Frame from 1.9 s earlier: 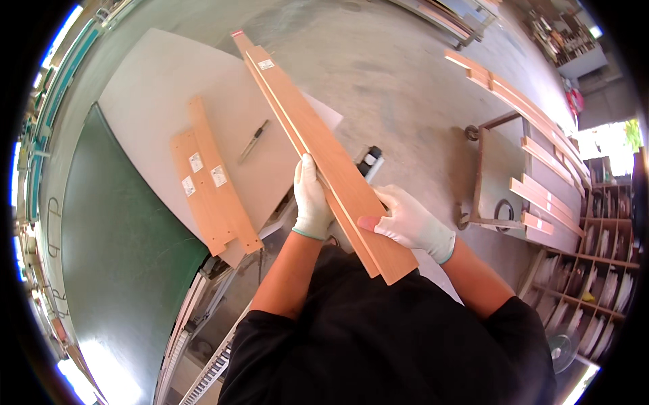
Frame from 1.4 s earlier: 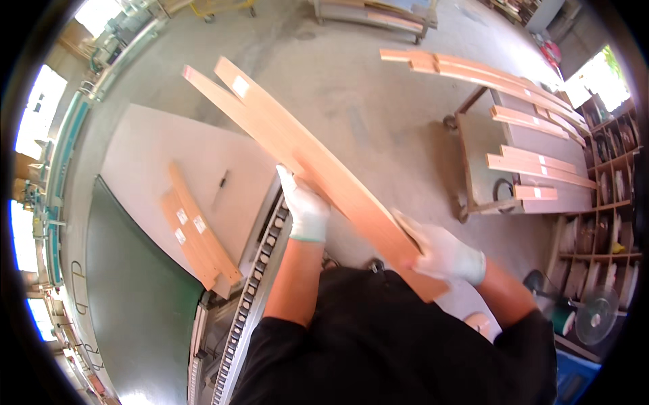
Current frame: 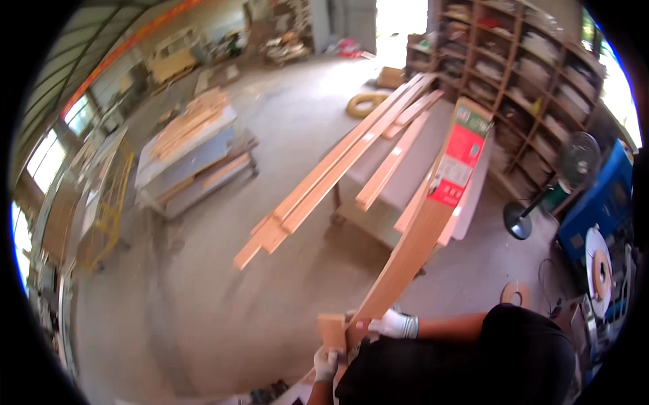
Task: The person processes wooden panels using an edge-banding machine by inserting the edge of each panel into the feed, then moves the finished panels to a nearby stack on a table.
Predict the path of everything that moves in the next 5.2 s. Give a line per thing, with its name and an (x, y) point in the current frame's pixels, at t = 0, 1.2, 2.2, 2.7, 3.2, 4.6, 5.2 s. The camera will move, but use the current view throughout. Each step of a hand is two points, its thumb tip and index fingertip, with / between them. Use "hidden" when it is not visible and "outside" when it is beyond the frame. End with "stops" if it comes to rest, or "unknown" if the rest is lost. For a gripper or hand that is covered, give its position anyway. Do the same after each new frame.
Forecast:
long wooden plank with red and green sticker: (421, 233) (391, 158) (368, 154) (374, 147) (387, 186) (380, 195) (389, 206)
medium wooden plank with white label: (333, 336) hidden (294, 296) (293, 292) (309, 297) (325, 282) (333, 271)
left hand: (336, 343)/(339, 345) (327, 289)/(326, 297) (294, 304)/(299, 309) (296, 296)/(293, 301) (300, 299)/(299, 303) (339, 246)/(332, 271) (333, 260)/(328, 272)
right hand: (361, 321)/(355, 316) (417, 114)/(419, 112) (444, 85)/(396, 79) (450, 92)/(409, 79) (456, 99)/(440, 90) (394, 210)/(376, 213) (378, 220)/(366, 228)

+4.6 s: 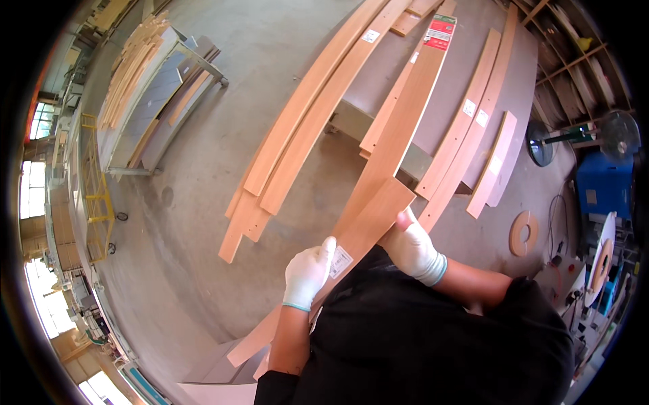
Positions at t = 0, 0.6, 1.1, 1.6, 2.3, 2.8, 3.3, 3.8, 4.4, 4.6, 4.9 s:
long wooden plank with red and green sticker: (383, 167) (401, 157) (415, 139) (379, 161) (422, 112) (430, 76) hidden hidden hidden hidden hidden
medium wooden plank with white label: (319, 287) (357, 251) (372, 232) (433, 76) (447, 36) (448, 25) hidden hidden hidden hidden hidden
left hand: (329, 237)/(325, 260) (324, 258)/(320, 264) (308, 305)/(302, 299) (349, 212)/(343, 209) (384, 197)/(368, 189) (323, 295)/(320, 294) (365, 321)/(366, 317) outside/(358, 404) (337, 403)/outside (332, 401)/outside (323, 403)/(327, 404)
right hand: (407, 206)/(378, 191) (381, 205)/(364, 206) (397, 152)/(383, 156) (377, 151)/(372, 156) (410, 144)/(400, 151) (426, 108)/(428, 118) (383, 170)/(376, 166) (310, 335)/(306, 335) (329, 393)/(322, 386) (332, 395)/(329, 387) (327, 392)/(322, 383)

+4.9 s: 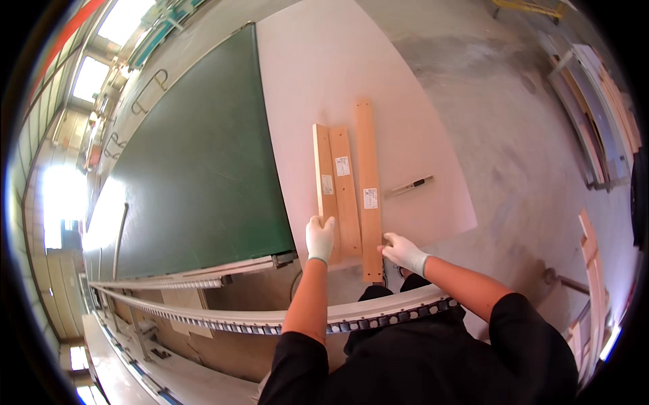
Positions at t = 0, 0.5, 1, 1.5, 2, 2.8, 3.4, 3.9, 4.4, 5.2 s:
short wooden plank with white label: (326, 187) (341, 188) (340, 200) (364, 202) (547, 295) (540, 364) (555, 341) (564, 370) (522, 403) hidden
short wooden plank with white label: (345, 189) (356, 192) (371, 194) (389, 198) (550, 287) (535, 356) (546, 339) hidden hidden hidden
wooden plank with drilled ends and white label: (370, 192) (360, 194) (358, 199) (388, 238) (499, 359) (558, 358) (565, 340) (569, 366) (528, 400) hidden
left hand: (332, 217)/(322, 220) (353, 219)/(337, 215) (350, 215)/(356, 219) (370, 229)/(387, 224) (544, 289)/(540, 283) (516, 340)/(523, 332) (525, 313)/(535, 309) (548, 349)/(555, 337) (524, 327)/(526, 316) (501, 324)/(499, 314)
right hand: (382, 245)/(387, 234) (373, 243)/(377, 233) (380, 227)/(379, 222) (409, 271)/(409, 255) (520, 328)/(527, 306) (530, 351)/(545, 345) (554, 330)/(559, 325) (558, 355)/(553, 352) (513, 394)/(511, 391) (512, 392)/(515, 394)

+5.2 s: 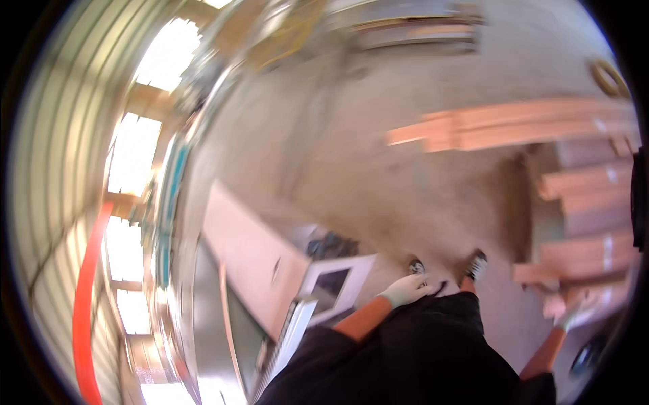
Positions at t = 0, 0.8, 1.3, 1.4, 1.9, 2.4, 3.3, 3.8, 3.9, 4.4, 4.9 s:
long wooden plank with holes and white label: (228, 324) (228, 324) (228, 324) (228, 324) (235, 280) (238, 268) (291, 270) (376, 243) (393, 239) (481, 220) (525, 214)
left hand: (426, 285)/(427, 275) (292, 318)/(289, 316) (273, 320)/(265, 320) (267, 318)/(258, 318) (259, 302)/(247, 301) (260, 282)/(254, 280) (257, 314)/(253, 295) (265, 284)/(264, 265) (269, 276)/(268, 257) (374, 244)/(379, 216) (374, 240)/(379, 214)
right hand: (583, 290)/(591, 285) (327, 288)/(321, 279) (311, 299)/(318, 297) (312, 298)/(318, 296) (312, 297)/(315, 297) (317, 297)/(321, 297) (449, 192)/(444, 173) (531, 186)/(520, 176) (540, 188)/(530, 174) (481, 214)/(474, 207) (498, 214)/(493, 209)

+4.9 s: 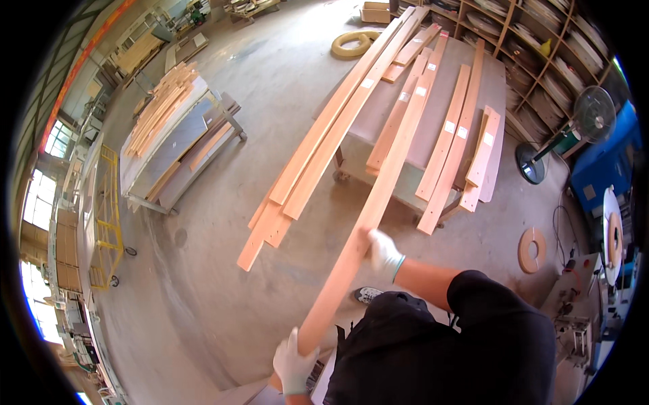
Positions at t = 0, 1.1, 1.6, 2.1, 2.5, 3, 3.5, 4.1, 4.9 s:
long wooden plank with holes and white label: (375, 208) (405, 138) hidden hidden hidden hidden hidden (424, 101) (424, 101)
long wooden plank with white label: hidden hidden hidden hidden hidden outside outside outside (371, 278)
left hand: (317, 346)/(296, 329) (328, 337)/(325, 329) (335, 379)/(329, 373) outside outside outside outside outside/(295, 404) outside
right hand: (363, 228)/(357, 230) (378, 184)/(375, 185) (359, 321)/(356, 319) (344, 290)/(346, 292) outside/(326, 404) outside outside (304, 376)/(298, 376) (377, 244)/(369, 251)

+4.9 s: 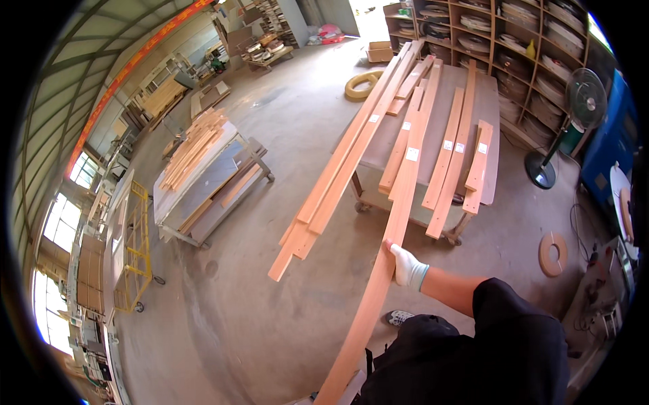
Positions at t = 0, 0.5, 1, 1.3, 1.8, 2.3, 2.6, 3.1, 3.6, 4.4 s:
long wooden plank with white label: (383, 268) (395, 215) (398, 188) (411, 175) (410, 148) stops
left hand: outside (313, 361)/(310, 361) (333, 287)/(338, 291) (341, 317)/(331, 312) (349, 391)/(347, 387) outside outside outside outside (429, 290)/(422, 281)
right hand: (385, 240)/(380, 249) (385, 228)/(382, 230) (359, 272)/(355, 271) (388, 229)/(386, 230) (412, 295)/(411, 290) (353, 308)/(354, 310) (344, 387)/(343, 385) outside (389, 367)/(388, 362) (443, 292)/(441, 293)

